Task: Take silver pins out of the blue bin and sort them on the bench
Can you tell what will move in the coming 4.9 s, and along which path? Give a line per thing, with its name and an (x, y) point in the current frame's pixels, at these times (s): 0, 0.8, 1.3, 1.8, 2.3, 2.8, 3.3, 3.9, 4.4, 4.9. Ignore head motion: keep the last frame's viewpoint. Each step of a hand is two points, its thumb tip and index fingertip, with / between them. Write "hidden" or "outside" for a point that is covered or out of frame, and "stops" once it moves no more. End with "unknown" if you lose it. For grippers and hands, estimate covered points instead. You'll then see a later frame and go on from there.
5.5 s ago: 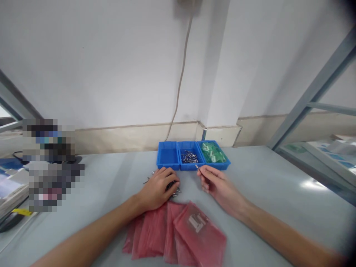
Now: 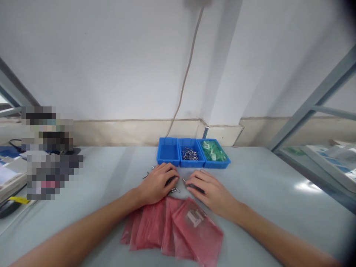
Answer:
silver pin: (184, 182) (185, 181) (185, 181) (188, 187) (189, 187) (191, 178) (199, 175) (190, 179) (188, 182) (189, 178)
right hand: (189, 187)/(185, 189) (190, 186)/(186, 188) (193, 185)/(185, 186) (192, 184)/(188, 188) (193, 183)/(191, 188) (196, 177)/(194, 183) (195, 175)/(194, 179) (195, 178)/(194, 181) (193, 177)/(195, 184) (196, 175)/(196, 181)

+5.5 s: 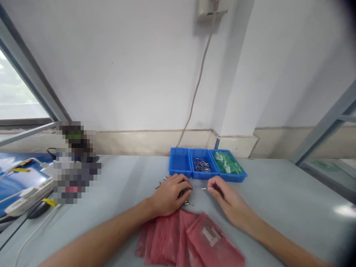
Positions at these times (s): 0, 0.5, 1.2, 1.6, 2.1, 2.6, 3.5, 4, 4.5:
silver pin: (204, 189) (208, 186) (208, 179) (208, 180) (212, 182) (209, 178) (208, 181) (209, 178) (211, 173)
right hand: (210, 185)/(210, 192) (211, 179)/(215, 193) (212, 179)/(212, 187) (210, 182)/(212, 185) (210, 183)/(215, 186) (211, 181)/(209, 183) (209, 183)/(214, 187) (213, 180)/(211, 183) (214, 178)/(211, 181)

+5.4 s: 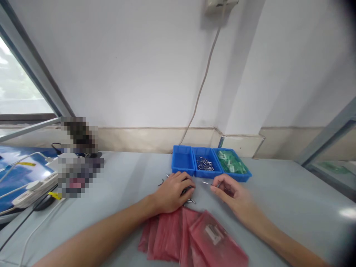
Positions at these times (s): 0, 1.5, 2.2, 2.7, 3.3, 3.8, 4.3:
silver pin: (206, 183) (213, 184) (213, 182) (212, 178) (213, 176) (208, 181) (210, 182)
right hand: (211, 185)/(214, 189) (211, 185)/(216, 189) (214, 183)/(209, 184) (215, 181)/(212, 183) (216, 180)/(212, 181) (212, 184)/(212, 186) (213, 182)/(212, 185)

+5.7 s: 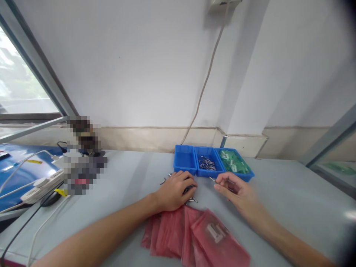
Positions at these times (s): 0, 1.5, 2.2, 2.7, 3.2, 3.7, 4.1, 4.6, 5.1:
silver pin: (213, 179) (220, 180) hidden hidden hidden hidden hidden hidden hidden
silver pin: hidden hidden hidden (192, 200) (198, 199) (205, 188) (204, 188) (208, 193) (210, 194)
right hand: (214, 184)/(217, 184) (220, 181)/(222, 182) (220, 174)/(213, 174) (206, 211)/(194, 203) (207, 212)/(199, 208) (212, 199)/(205, 199) (212, 198)/(203, 196) (212, 196)/(205, 194) (213, 193)/(210, 199)

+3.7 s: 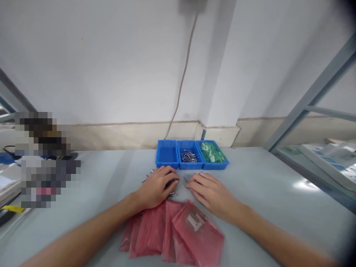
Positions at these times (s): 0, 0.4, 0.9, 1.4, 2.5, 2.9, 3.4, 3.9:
silver pin: (186, 180) (186, 179) (189, 184) (191, 185) (193, 176) (192, 180) stops
right hand: (193, 189)/(186, 190) (193, 189)/(185, 188) (193, 187)/(186, 186) (194, 184)/(191, 189) (196, 177)/(191, 179) (195, 178)/(191, 181) (193, 180)/(193, 184) (193, 180)/(198, 184)

